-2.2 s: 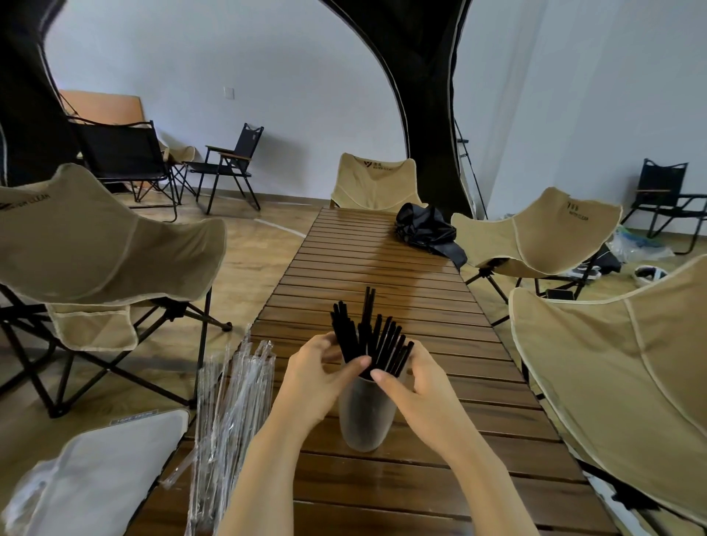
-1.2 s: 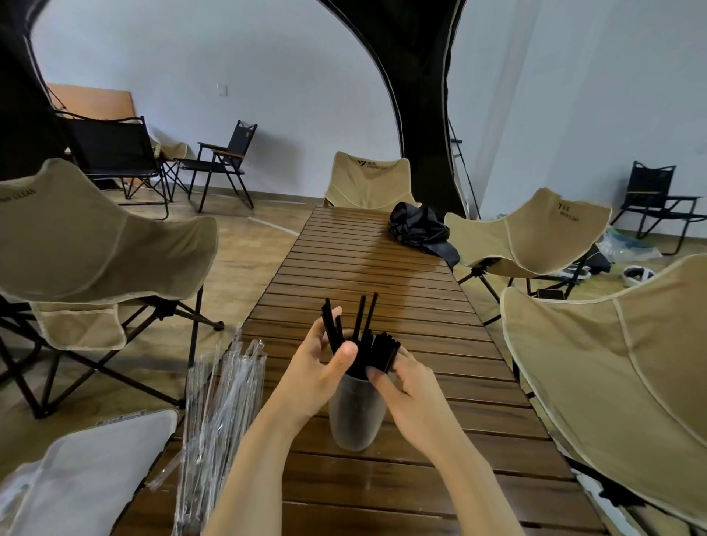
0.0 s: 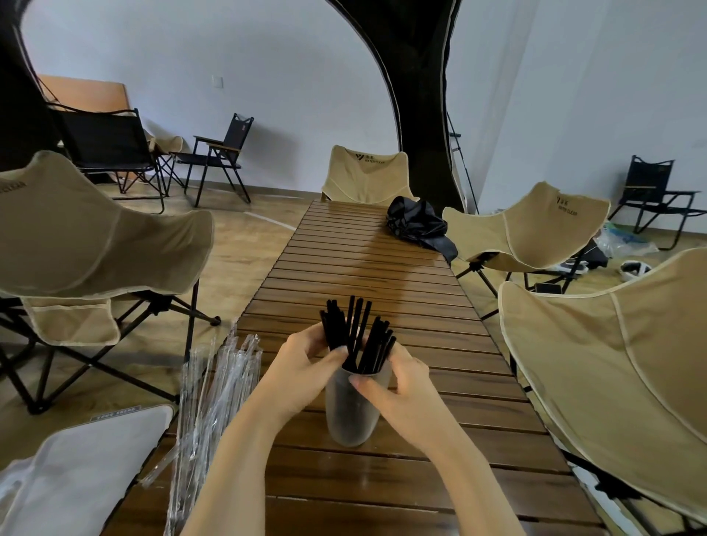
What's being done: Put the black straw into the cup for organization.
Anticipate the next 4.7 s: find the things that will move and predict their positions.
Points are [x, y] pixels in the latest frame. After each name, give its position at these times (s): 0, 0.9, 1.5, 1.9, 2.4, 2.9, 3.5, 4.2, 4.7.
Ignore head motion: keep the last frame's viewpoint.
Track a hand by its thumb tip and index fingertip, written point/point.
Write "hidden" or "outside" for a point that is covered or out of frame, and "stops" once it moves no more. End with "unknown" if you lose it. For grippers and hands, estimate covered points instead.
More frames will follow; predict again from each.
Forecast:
bunch of black straws: [357, 337] [352, 336] [355, 339] [356, 338] [352, 341] [344, 340] stops
left hand: [348, 346]/[365, 328] [359, 357]/[361, 330] [352, 356]/[354, 333] [347, 360]/[352, 332] [354, 372]/[347, 322] [363, 388]/[349, 326] [328, 294]/[343, 306] [311, 293]/[332, 285] [333, 345]/[334, 312]
right hand: [346, 372]/[352, 329] [355, 353]/[351, 335] [368, 359]/[361, 352] [372, 361]/[360, 347] [368, 369]/[358, 331] [348, 383]/[338, 336] [351, 381]/[345, 337] [352, 382]/[349, 338] [348, 387]/[357, 330]

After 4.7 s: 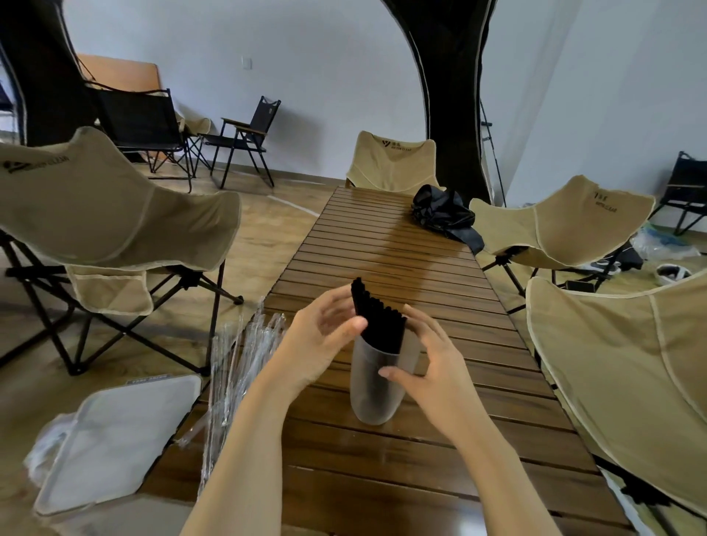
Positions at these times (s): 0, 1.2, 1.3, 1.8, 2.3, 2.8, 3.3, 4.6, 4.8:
bunch of black straws: [379, 320] [365, 337] [366, 338] [371, 328] [370, 330] [371, 331] [365, 333] [377, 330] [378, 330]
frosted plastic cup: [379, 382] [359, 392] stops
single black straw: hidden hidden hidden hidden hidden hidden [383, 339] [423, 295] [435, 297]
left hand: [367, 325]/[367, 293] [360, 371]/[353, 335] [359, 370]/[355, 337] [377, 350]/[372, 314] [370, 345]/[378, 326] [366, 346]/[377, 325] [365, 341]/[376, 325] [378, 334]/[389, 320] [378, 336]/[389, 319]
right hand: [378, 368]/[390, 312] [366, 374]/[387, 310] [361, 370]/[383, 310] [383, 326]/[380, 292] [364, 328]/[364, 321] [370, 324]/[367, 317] [380, 313]/[372, 298] [423, 306]/[409, 287] [430, 307]/[415, 291]

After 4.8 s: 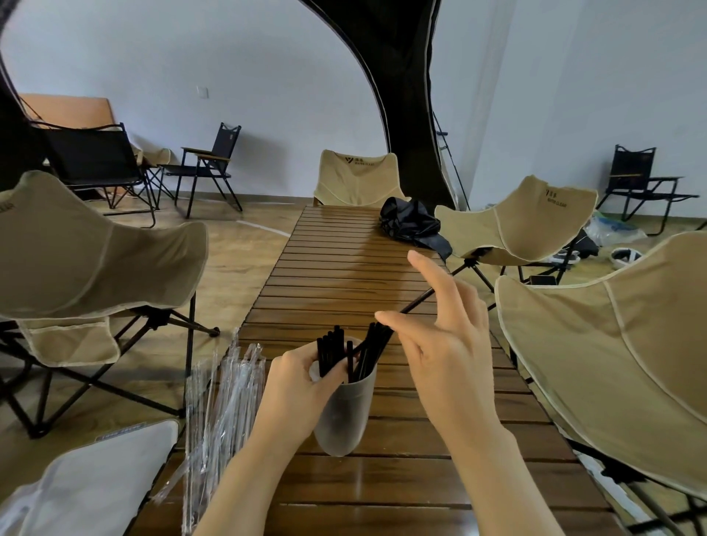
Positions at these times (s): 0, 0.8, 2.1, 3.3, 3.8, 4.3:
single black straw: [399, 315] [430, 331] [403, 305] hidden hidden hidden
right hand: [395, 326]/[380, 312] [418, 334]/[408, 330] [369, 346]/[365, 349] [349, 365]/[348, 345] [358, 350]/[355, 345] [353, 351]/[349, 339]

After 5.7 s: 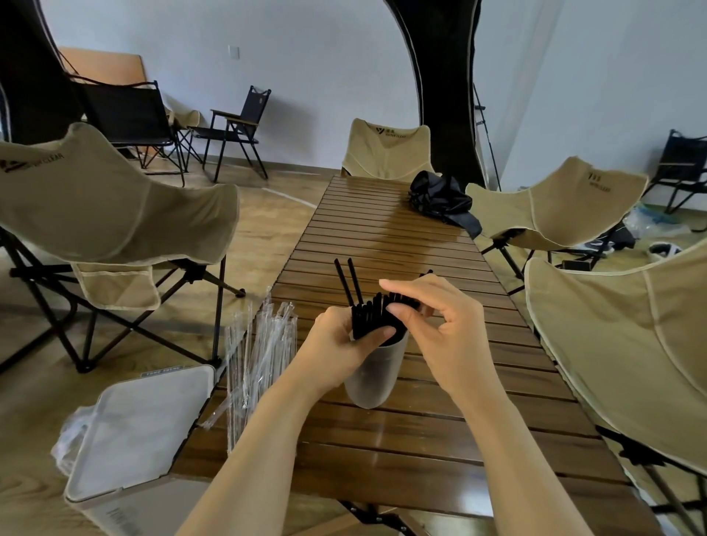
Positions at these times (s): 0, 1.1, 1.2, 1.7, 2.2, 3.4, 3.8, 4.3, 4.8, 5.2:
bunch of black straws: [377, 315] [379, 311] [380, 311] [385, 309] [384, 308] [388, 305] [385, 305] [382, 307] stops
single black straw: hidden [428, 282] [441, 276] [457, 283] [462, 294] [472, 293] [455, 293] [548, 252] [433, 288] [424, 311]
left hand: [391, 327]/[396, 318] [392, 329]/[400, 311] [392, 329]/[399, 313] [392, 327]/[398, 315] [396, 334]/[394, 309] [401, 321]/[406, 322] [399, 320]/[398, 309] [382, 312]/[385, 298] stops
right hand: [393, 305]/[385, 277] [444, 253]/[445, 250] [469, 246]/[475, 241] [511, 248]/[485, 232] [510, 265]/[510, 242] [439, 316]/[441, 272] [460, 307]/[465, 294] [522, 249]/[493, 252] [435, 277]/[435, 260] [444, 276]/[430, 258]

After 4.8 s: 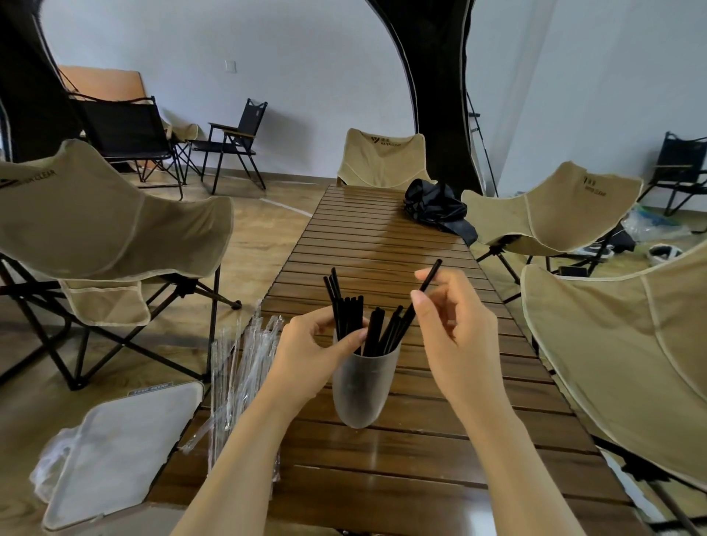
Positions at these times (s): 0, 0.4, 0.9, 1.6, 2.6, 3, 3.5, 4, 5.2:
single black straw: [414, 304] [405, 329] hidden hidden hidden hidden hidden hidden hidden
left hand: [364, 331]/[371, 315] [363, 331]/[370, 316] [366, 343]/[379, 320] [387, 353]/[385, 325] [399, 351]/[386, 327] [387, 347]/[380, 323] [364, 351]/[370, 325] [368, 352]/[375, 325] [373, 351]/[381, 334]
right hand: [415, 293]/[416, 274] [424, 291]/[411, 273] [413, 329]/[406, 308] [384, 334]/[382, 326] [391, 316]/[375, 323] [380, 326]/[371, 318] [374, 330]/[371, 319] stops

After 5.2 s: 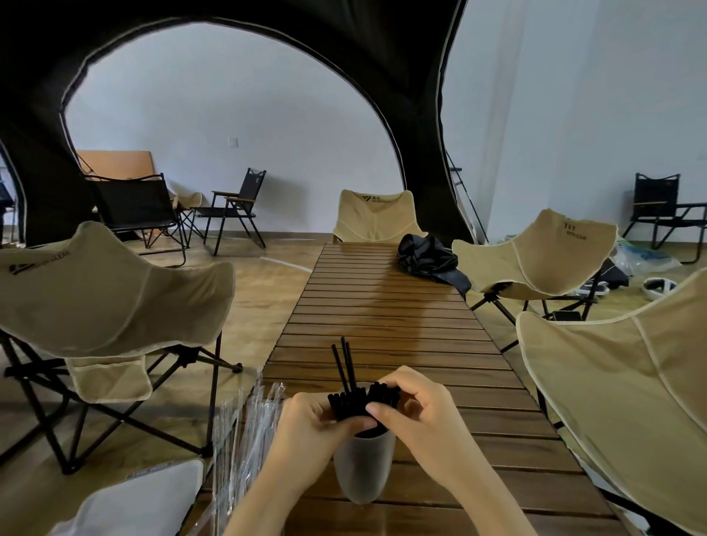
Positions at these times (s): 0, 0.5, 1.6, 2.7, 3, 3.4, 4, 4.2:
bunch of black straws: [361, 402] [365, 403] [368, 400] [376, 397] [375, 395] [372, 395] stops
single black straw: hidden hidden [394, 385] [424, 369] [461, 369] [482, 373] [459, 315] [447, 309]
left hand: [370, 422]/[376, 404] [373, 416]/[376, 404] [380, 417]/[381, 398] [386, 418]/[387, 398] [383, 420]/[385, 398] [381, 421]/[382, 400] [374, 422]/[377, 396] [373, 421]/[376, 395]
right hand: [365, 404]/[365, 391] [364, 401]/[365, 392] [398, 360]/[383, 353] [440, 363]/[427, 341] [496, 358]/[494, 330] [533, 367]/[531, 353] [403, 386]/[398, 377] [405, 377]/[398, 374]

